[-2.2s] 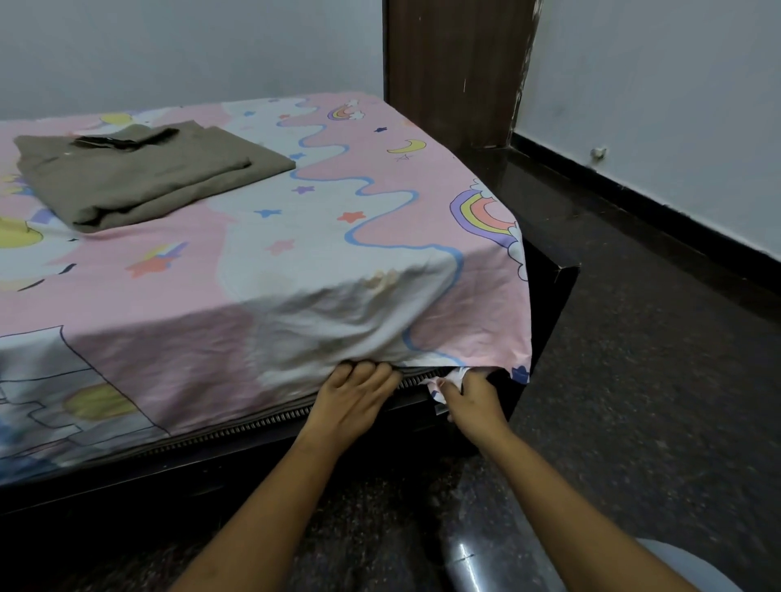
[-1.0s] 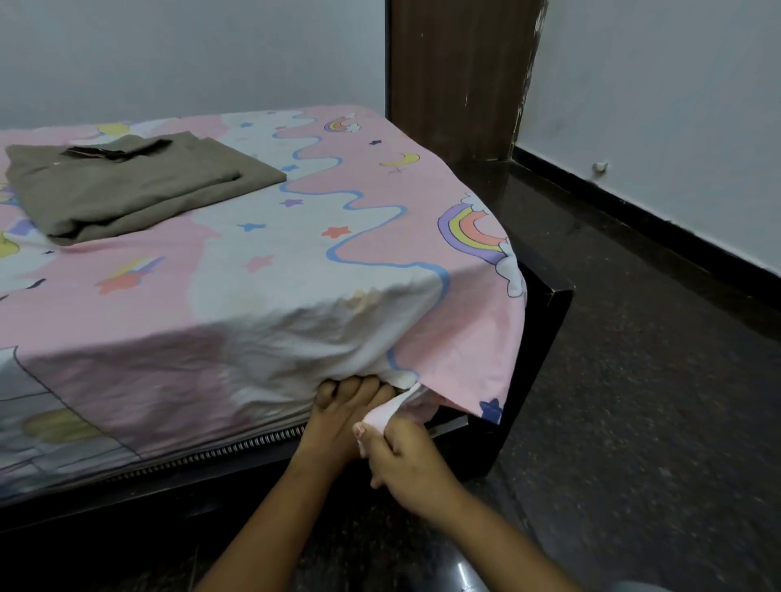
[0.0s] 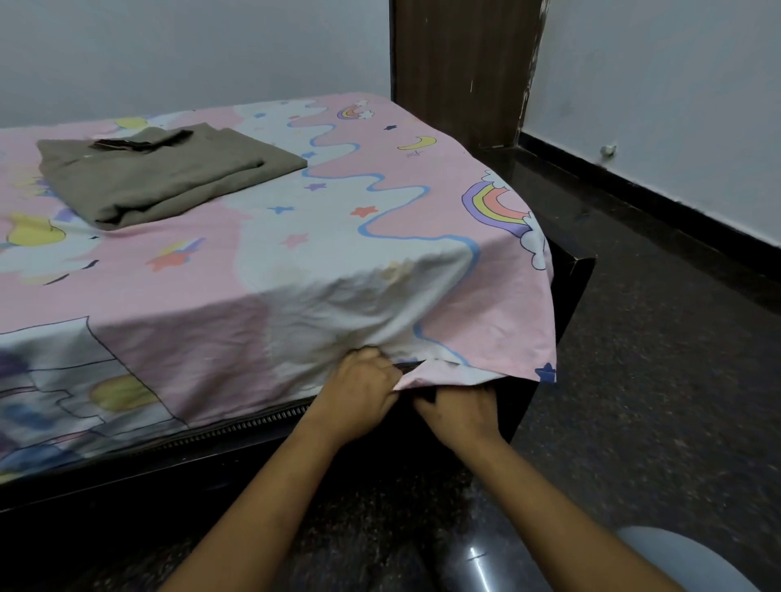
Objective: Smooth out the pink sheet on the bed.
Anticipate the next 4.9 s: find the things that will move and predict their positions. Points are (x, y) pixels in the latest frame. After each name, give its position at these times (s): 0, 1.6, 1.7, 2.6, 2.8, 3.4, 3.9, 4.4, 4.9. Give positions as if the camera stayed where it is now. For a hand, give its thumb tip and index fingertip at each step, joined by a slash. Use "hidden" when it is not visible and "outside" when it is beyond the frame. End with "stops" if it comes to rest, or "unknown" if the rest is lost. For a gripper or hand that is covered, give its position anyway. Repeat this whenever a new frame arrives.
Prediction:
pink unicorn-print bed sheet: (262, 259) (245, 258) (249, 260) (260, 259) (256, 261) (259, 262) (258, 262) (256, 265) (260, 269)
left hand: (400, 389)/(388, 394) (379, 361)/(384, 378) (379, 360)/(377, 388) (400, 346)/(403, 348) (398, 346)/(404, 343) (395, 346)/(404, 342) (377, 355)/(389, 377) (386, 363)/(387, 372) (397, 381)/(394, 409)

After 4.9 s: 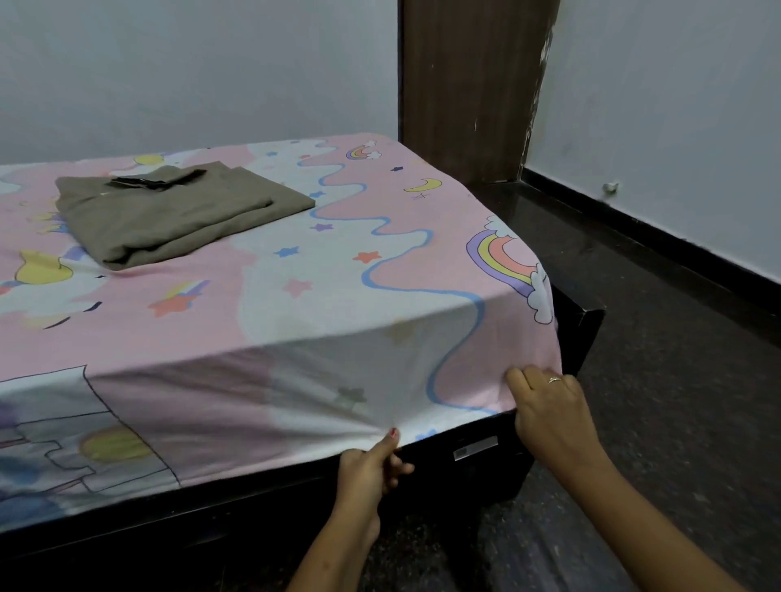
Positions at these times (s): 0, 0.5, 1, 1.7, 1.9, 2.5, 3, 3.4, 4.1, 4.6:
pink unicorn-print bed sheet: (262, 311) (262, 319) (202, 318) (126, 314) (135, 313) (98, 315) (55, 323) (49, 318) (51, 316) (53, 312)
left hand: (398, 430)/(395, 462) (408, 450)/(411, 479) (367, 458)/(361, 484) (102, 462)/(128, 478) (108, 458)/(123, 456) (87, 518)/(109, 509) outside outside outside outside
right hand: (527, 397)/(517, 388) (527, 419)/(524, 419) (403, 362)/(395, 371) (244, 313)/(248, 288) (247, 312)/(250, 288) (102, 382)/(107, 324) outside outside outside outside

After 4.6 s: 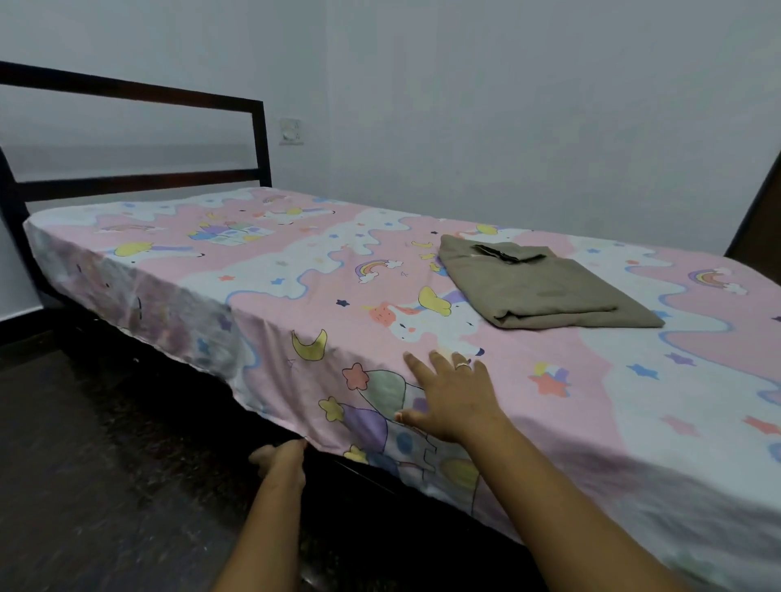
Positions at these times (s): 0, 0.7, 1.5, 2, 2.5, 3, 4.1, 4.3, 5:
pink unicorn-print bed sheet: (384, 311) (432, 332) (443, 383) (380, 316) (380, 316) (380, 316) (364, 331) (367, 336) (348, 333)
left hand: (302, 445)/(277, 450) (520, 440)/(524, 372) (553, 502)/(547, 392) unknown
right hand: (394, 409)/(404, 348) (558, 457)/(541, 395) (570, 392)/(565, 390) unknown

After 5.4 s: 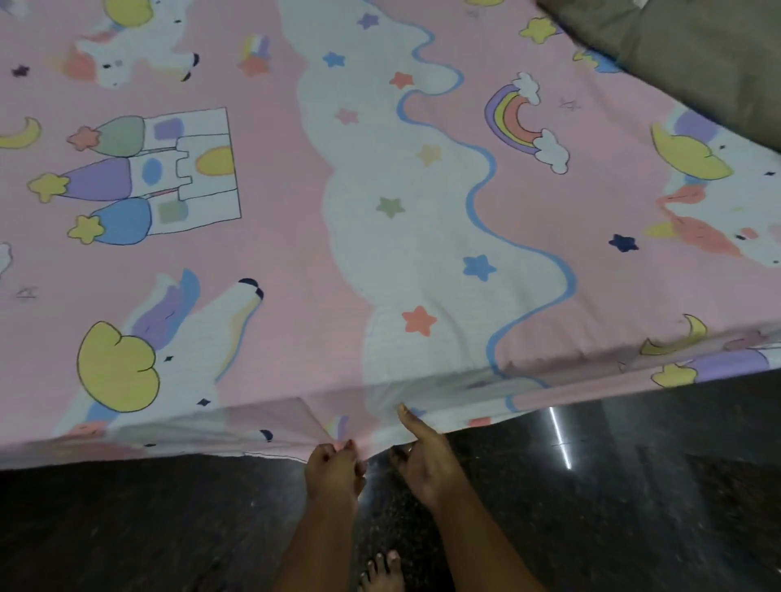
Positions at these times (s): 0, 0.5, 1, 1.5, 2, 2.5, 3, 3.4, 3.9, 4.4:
pink unicorn-print bed sheet: (390, 214) (357, 217) (330, 222) (322, 226) (301, 236) (282, 237) (265, 202) (209, 186) (129, 176) (109, 197)
left hand: (353, 445)/(344, 453) (277, 424)/(268, 437) (270, 416)/(270, 409) (252, 465)/(252, 474) (253, 456)/(257, 463) (191, 464)/(191, 461) outside outside outside outside
right hand: (389, 412)/(387, 405) (390, 414)/(406, 407) (384, 442)/(397, 439) (329, 437)/(327, 430) (274, 444)/(287, 441) (211, 508)/(210, 550) (95, 365)/(140, 315) outside outside outside

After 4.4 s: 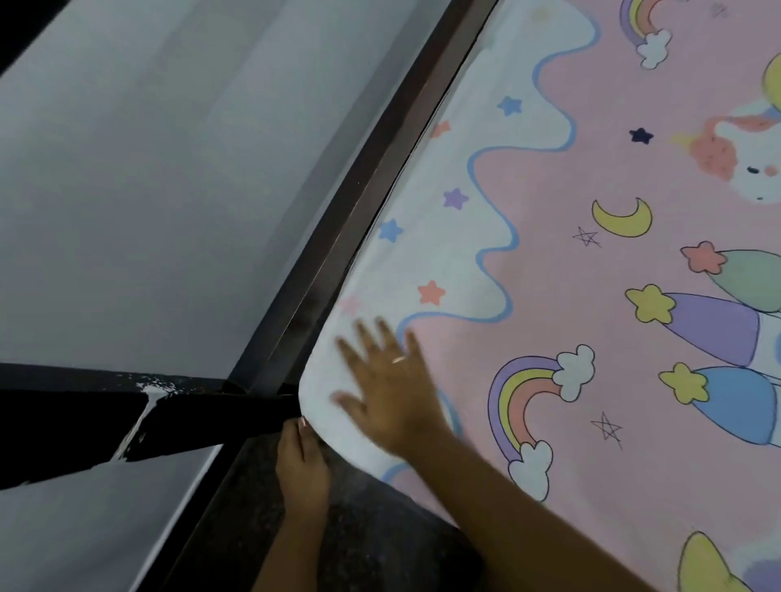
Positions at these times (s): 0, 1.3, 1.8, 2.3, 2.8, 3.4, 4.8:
pink unicorn-print bed sheet: (592, 269) outside outside stops
left hand: (305, 418)/(313, 419) (337, 563)/(351, 511) unknown
right hand: (336, 391)/(344, 342) outside/(495, 520) unknown

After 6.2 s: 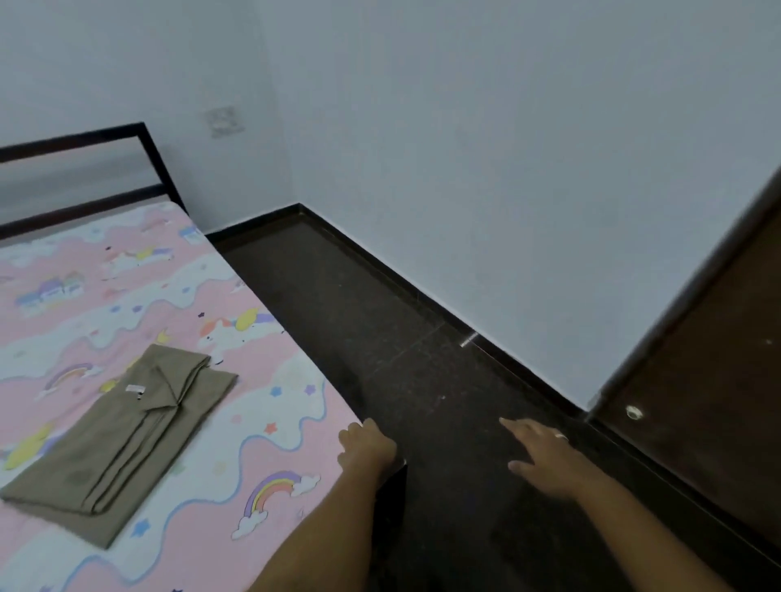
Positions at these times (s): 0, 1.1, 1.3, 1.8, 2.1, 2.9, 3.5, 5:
pink unicorn-print bed sheet: (134, 336) (134, 336) (134, 336) (134, 336) (134, 336) (134, 336) (217, 366) (207, 419)
left hand: (384, 440)/(370, 425) (373, 414)/(351, 424) (348, 365)/(325, 373) (342, 371)/(317, 380) (362, 352)/(337, 368) (357, 372)/(339, 395) (295, 382)/(282, 395) (311, 372)/(303, 361)
right hand: (506, 461)/(498, 413) (417, 332)/(384, 326) (398, 293)/(369, 287) (353, 276)/(324, 276) (340, 267)/(312, 273) (330, 319)/(303, 340) (291, 382)/(279, 400) (274, 330)/(260, 335)

